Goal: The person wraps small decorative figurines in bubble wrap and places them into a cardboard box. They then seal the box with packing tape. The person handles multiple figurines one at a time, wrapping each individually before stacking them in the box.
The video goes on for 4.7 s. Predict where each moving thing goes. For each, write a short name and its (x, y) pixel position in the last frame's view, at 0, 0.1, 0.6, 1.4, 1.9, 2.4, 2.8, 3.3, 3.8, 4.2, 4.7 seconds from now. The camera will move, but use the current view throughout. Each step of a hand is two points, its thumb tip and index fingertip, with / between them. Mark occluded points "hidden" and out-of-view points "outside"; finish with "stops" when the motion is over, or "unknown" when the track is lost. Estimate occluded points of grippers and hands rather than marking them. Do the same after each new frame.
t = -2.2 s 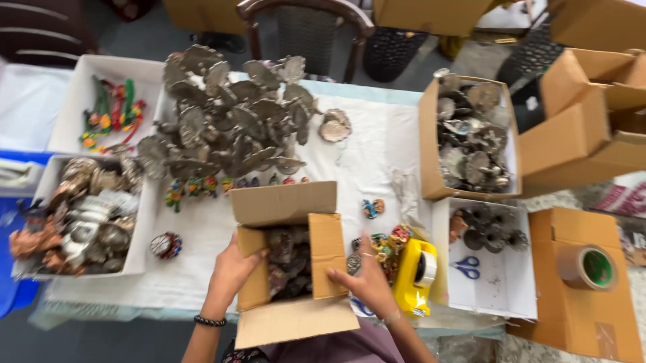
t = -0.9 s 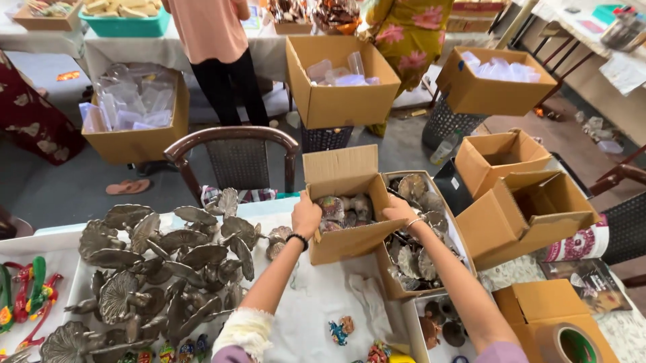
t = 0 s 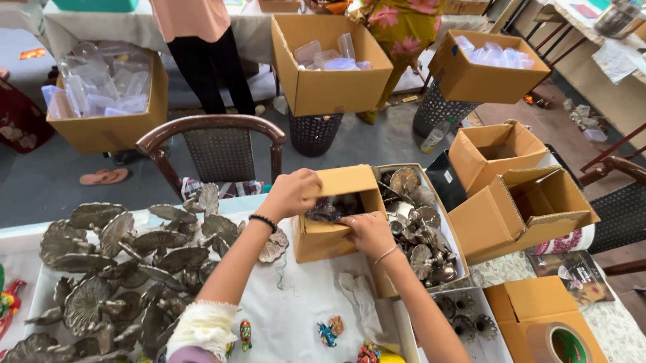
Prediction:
small open cardboard box of wrapped figurines: (338, 215) (338, 215) (338, 211) (342, 229) stops
small blue elephant figurine: (326, 334) (326, 334) (326, 334) (325, 343) outside stops
left hand: (310, 197)/(317, 186) (317, 203)/(321, 195) (314, 175)/(316, 174) (287, 315)/(294, 308) outside outside outside outside outside outside outside
right hand: (344, 238)/(340, 221) (345, 237)/(341, 225) (355, 235)/(346, 230) (325, 330)/(321, 316) outside outside outside outside outside outside outside

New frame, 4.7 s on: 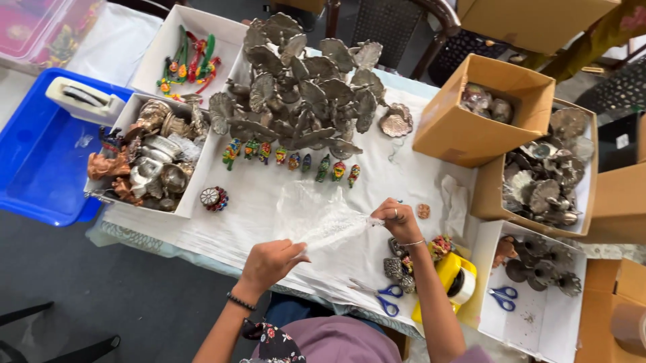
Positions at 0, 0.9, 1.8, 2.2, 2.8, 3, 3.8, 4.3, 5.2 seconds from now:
green painted animal figurine: (353, 175) (353, 175) (353, 175) (353, 175) (353, 175) (360, 170) (371, 177) (345, 205) (324, 217)
clear bubble wrap sheet: (323, 217) (309, 233) (306, 230) (305, 219) (307, 217) (300, 221) (296, 225) (307, 223) (312, 218)
left hand: (308, 260)/(304, 246) (316, 233)/(311, 227) (312, 215)/(306, 204) (268, 188)/(271, 181) (321, 234)/(317, 216) (331, 246)/(332, 224) (333, 244)/(342, 220) (344, 230)/(349, 208) (310, 257)/(318, 204)
right hand: (376, 222)/(370, 220) (329, 222)/(332, 208) (343, 220)/(341, 203) (344, 219)/(341, 203) (363, 186)/(372, 180) (353, 170)/(364, 165) (375, 185)/(382, 183) (334, 219)/(339, 207) (337, 217)/(332, 214)

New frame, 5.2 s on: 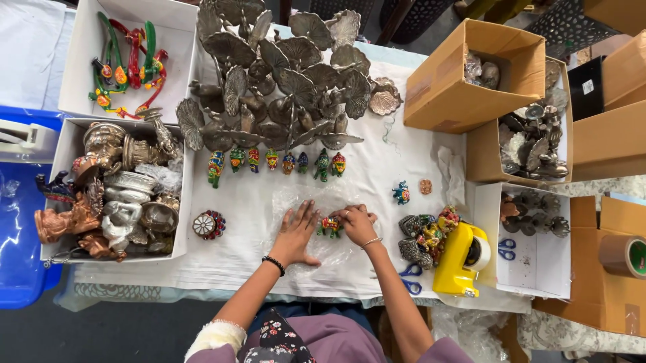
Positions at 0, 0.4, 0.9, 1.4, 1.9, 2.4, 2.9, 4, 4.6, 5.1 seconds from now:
green painted animal figurine: (329, 226) (331, 227) (331, 227) (331, 227) (331, 227) (331, 227) (331, 224) (345, 240) (317, 250) (320, 240)
clear bubble wrap sheet: (315, 227) (323, 238) (325, 219) (329, 222) (326, 217) (329, 215) (325, 224) (344, 228) (316, 253) (321, 248)
left hand: (319, 266)/(316, 210) (295, 274)/(297, 243) (269, 232)/(273, 225) (307, 236)/(310, 222) (318, 230)/(314, 206) (316, 204)/(329, 183) (301, 242)/(313, 233) (335, 251)/(335, 235) (310, 229)/(316, 226) (316, 225)/(323, 218)
right hand: (338, 218)/(331, 215) (363, 256)/(357, 232) (376, 221)/(376, 214) (373, 220)/(384, 211) (344, 227)/(346, 207) (357, 214)/(346, 201) (353, 224)/(352, 224) (349, 229)/(342, 215) (314, 259)/(306, 250) (355, 248)/(358, 213)

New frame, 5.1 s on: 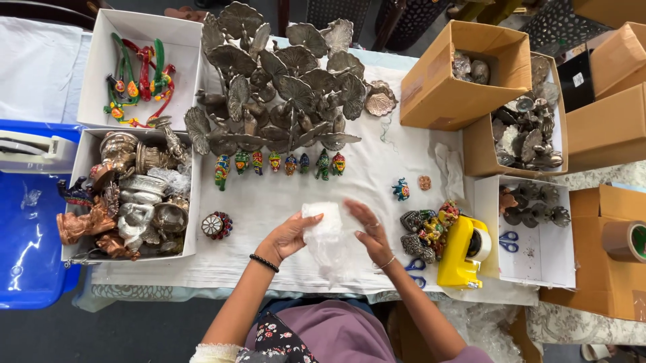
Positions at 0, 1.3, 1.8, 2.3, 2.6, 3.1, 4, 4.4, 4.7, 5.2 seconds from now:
green painted animal figurine: (321, 224) (334, 231) (333, 235) (335, 233) (341, 235) (364, 232) (409, 237) (412, 234) (410, 228) (416, 234)
clear bubble wrap sheet: (324, 238) (335, 228) (333, 233) (335, 232) (340, 234) (363, 232) (408, 237) (411, 234) (409, 228) (416, 234)
strip of clear tape: hidden hidden hidden hidden hidden hidden (471, 273) (464, 285) (467, 291) (407, 230)
left hand: (318, 215)/(324, 210) (323, 226)/(336, 215) (333, 230)/(336, 222) (341, 250)/(329, 218) (327, 242)/(335, 216) (357, 263)/(355, 222) (393, 236)/(385, 225) (393, 234)/(385, 223) (390, 231)/(384, 223) (397, 230)/(397, 224)
right hand: (356, 235)/(357, 202) (330, 222)/(330, 216) (338, 226)/(333, 211) (335, 224)/(335, 210) (337, 238)/(330, 236) (354, 251)/(351, 240) (476, 276)/(475, 277) (469, 287)/(480, 287) (463, 291)/(478, 293) (405, 230)/(417, 224)

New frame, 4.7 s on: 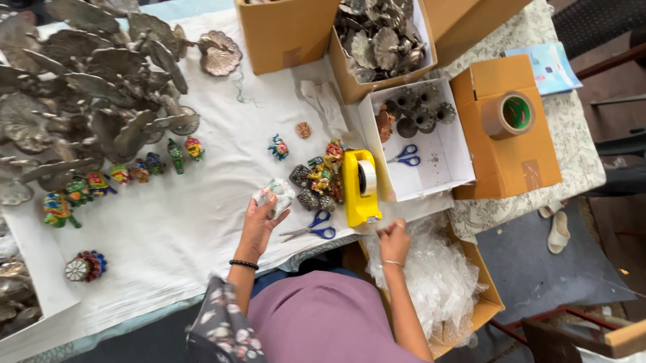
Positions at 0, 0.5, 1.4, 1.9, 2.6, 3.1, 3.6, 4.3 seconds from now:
green painted animal figurine: (275, 198) (276, 203) (264, 138) (272, 119) stops
clear bubble wrap sheet: (275, 198) (276, 203) (263, 138) (272, 120) stops
green and red painted elephant figurine: (194, 148) (194, 148) (194, 148) (199, 161) (231, 208) (224, 215) stops
clear bubble wrap sheet: hidden hidden hidden hidden (429, 259) (307, 211) (259, 219) (213, 231)
strip of clear tape: (381, 230) (289, 196) hidden hidden hidden hidden hidden hidden
left hand: (273, 202)/(270, 194) (275, 200)/(278, 192) (228, 181)/(211, 165) (205, 171)/(205, 162) (231, 207)/(222, 196) (292, 213)/(298, 208) (228, 219)/(225, 209) (166, 243)/(141, 239)
right hand: (377, 231)/(390, 228) (285, 196)/(298, 186) (263, 134)/(270, 131) (407, 182)/(404, 175) (446, 251)/(449, 251) (330, 212)/(338, 190) (284, 204)/(284, 191) (265, 204)/(256, 184)

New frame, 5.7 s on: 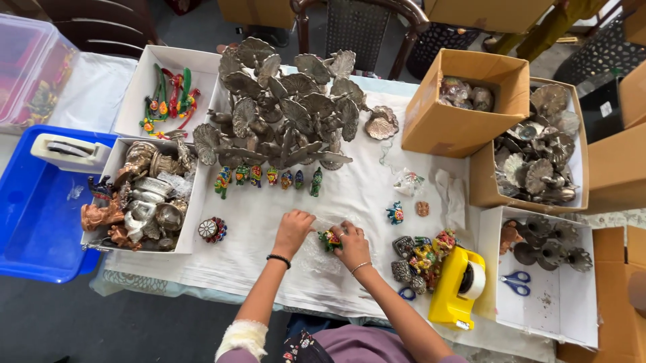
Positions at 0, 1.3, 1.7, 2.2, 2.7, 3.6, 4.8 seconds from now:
clear bubble wrap sheet: (323, 247) (308, 251) (314, 250) (310, 247) (320, 235) (323, 233) (327, 240)
left hand: (315, 230)/(313, 219) (298, 260)/(269, 242) (281, 258)/(264, 247) (320, 284)/(323, 279) (319, 249)/(319, 241) (325, 253)/(325, 246) (322, 235)/(318, 227)
right hand: (336, 252)/(332, 229) (329, 246)/(323, 218) (328, 257)/(331, 217) (330, 247)/(320, 230) (342, 250)/(342, 243) (356, 237)/(358, 242) (334, 255)/(325, 237)

